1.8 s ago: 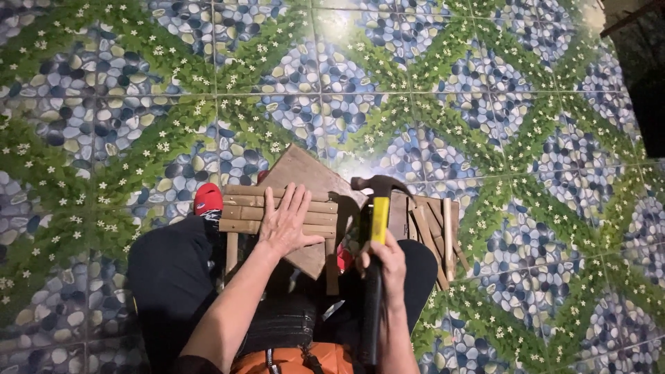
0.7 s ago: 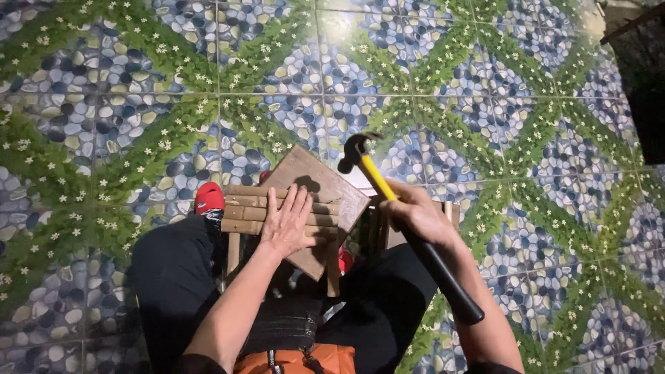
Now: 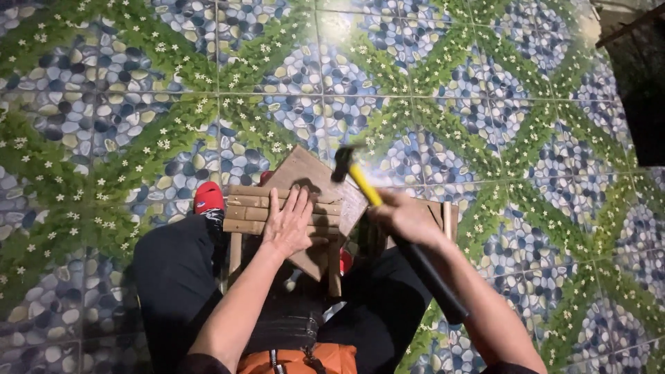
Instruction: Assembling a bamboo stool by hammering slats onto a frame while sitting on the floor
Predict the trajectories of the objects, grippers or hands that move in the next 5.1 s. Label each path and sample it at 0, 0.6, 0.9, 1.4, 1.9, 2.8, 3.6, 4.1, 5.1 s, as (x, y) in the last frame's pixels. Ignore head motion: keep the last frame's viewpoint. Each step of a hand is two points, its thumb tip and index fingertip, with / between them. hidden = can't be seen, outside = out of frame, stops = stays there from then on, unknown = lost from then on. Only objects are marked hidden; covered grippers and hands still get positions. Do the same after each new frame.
claw hammer with yellow and black handle: (380, 206) (370, 220) (385, 203) (395, 207) (400, 207) (384, 224) (396, 212) (394, 225) (382, 240)
right hand: (370, 217)/(364, 196) (362, 227)/(358, 207) (371, 213)/(366, 188) (382, 213)/(376, 187) (386, 213)/(381, 185) (369, 234)/(362, 206) (382, 220)/(379, 189) (378, 232)/(375, 198) (368, 249)/(367, 217)

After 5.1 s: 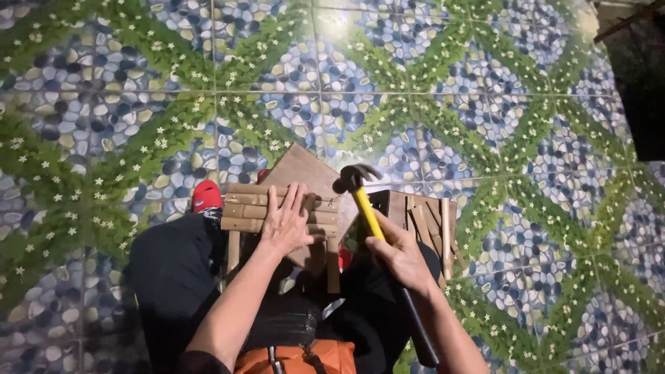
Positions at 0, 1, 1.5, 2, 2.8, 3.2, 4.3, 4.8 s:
claw hammer with yellow and black handle: (379, 238) (378, 250) (372, 253) (364, 257) (365, 258) (362, 256) (366, 259) (367, 260)
right hand: (364, 246)/(363, 215) (365, 251)/(366, 221) (361, 254)/(362, 225) (352, 258)/(356, 227) (354, 258)/(362, 228) (350, 256)/(357, 228) (355, 260)/(363, 231) (356, 258)/(364, 230)

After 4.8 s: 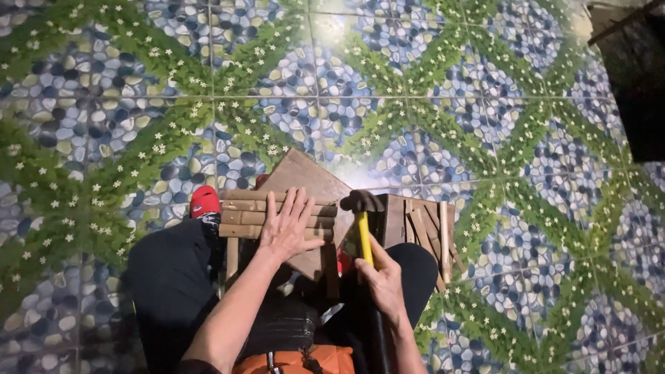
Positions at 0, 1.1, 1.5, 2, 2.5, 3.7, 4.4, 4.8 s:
claw hammer with yellow and black handle: (368, 262) (369, 260) (368, 261) (364, 264) (363, 263) (318, 264) (353, 261) (367, 259)
left hand: (322, 242)/(312, 197) (324, 212)/(314, 195) (323, 209)/(317, 196) (315, 247)/(309, 191) (323, 246)/(310, 191) (311, 231)/(300, 193) (312, 244)/(300, 192) (308, 246)/(301, 193)
right hand: (357, 260)/(364, 233) (361, 260)/(357, 240) (362, 260)/(360, 236) (353, 261)/(360, 231) (354, 260)/(361, 233) (327, 290)/(318, 252) (344, 262)/(352, 230) (356, 259)/(367, 226)

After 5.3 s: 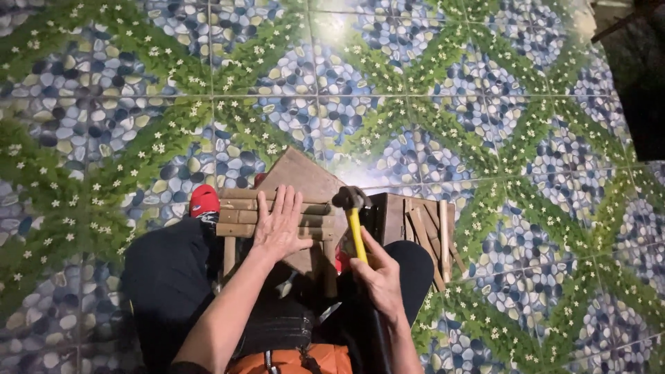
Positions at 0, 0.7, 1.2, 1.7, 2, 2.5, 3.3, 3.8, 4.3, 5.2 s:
claw hammer with yellow and black handle: (362, 259) (359, 258) (360, 259) (355, 259) (369, 253) (357, 256) (345, 260) (334, 265) (318, 260) (318, 255)
left hand: (313, 245)/(300, 193) (309, 245)/(300, 191) (309, 244)/(302, 194) (321, 244)/(304, 195) (318, 243)/(305, 195) (311, 242)/(306, 195) (306, 237)/(305, 195) (325, 238)/(302, 193) (318, 234)/(301, 193) (312, 230)/(301, 192)
right hand: (351, 261)/(360, 229) (347, 260)/(354, 226) (346, 261)/(355, 227) (344, 262)/(347, 229) (359, 253)/(364, 221) (343, 256)/(346, 222) (337, 259)/(340, 230) (334, 270)/(332, 235) (324, 277)/(317, 241) (322, 271)/(317, 238)

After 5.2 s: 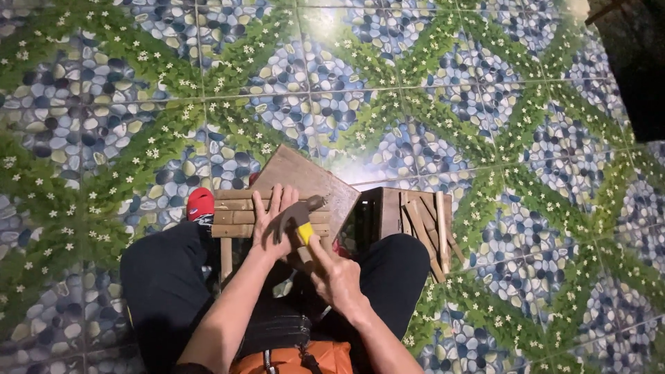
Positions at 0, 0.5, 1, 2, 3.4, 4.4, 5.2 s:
claw hammer with yellow and black handle: (314, 253) (362, 262) (356, 266) (392, 238) (312, 153) (295, 134) (285, 137)
left hand: (308, 229)/(295, 191) (319, 239)/(296, 189) (311, 241)/(297, 193) (318, 240)/(299, 194) (307, 238)/(298, 203) (288, 228)/(291, 215) (294, 232)/(290, 207)
right hand: (319, 269)/(312, 237) (351, 264)/(358, 238) (342, 265)/(354, 231) (372, 227)/(373, 238) (293, 153)/(305, 166) (282, 134)/(288, 140) (275, 144)/(285, 144)

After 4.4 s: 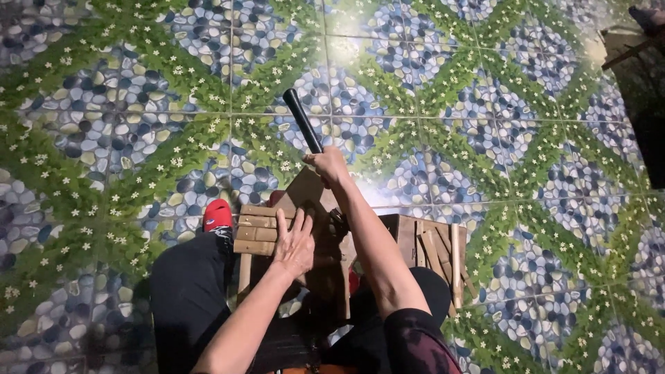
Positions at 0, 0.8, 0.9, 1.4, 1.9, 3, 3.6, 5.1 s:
claw hammer with yellow and black handle: (321, 158) (311, 159) (310, 160) (304, 160) (308, 160) (390, 233) (380, 190) (416, 260)
bamboo stool frame with slats: (292, 237) (293, 239) (292, 240) (291, 239) (292, 240) (291, 238) (291, 239) (296, 223)
left hand: (306, 249)/(309, 236) (310, 252)/(308, 227) (339, 262)/(324, 218) (322, 260)/(319, 225) (324, 257)/(314, 226) (327, 259)/(325, 220) (333, 261)/(327, 222) (318, 253)/(334, 226)
right hand: (308, 157)/(314, 163) (302, 165)/(310, 166) (299, 165)/(309, 165) (290, 166)/(303, 164) (298, 162)/(306, 164) (369, 229)/(377, 243) (354, 182)/(363, 195) (399, 248)/(405, 264)

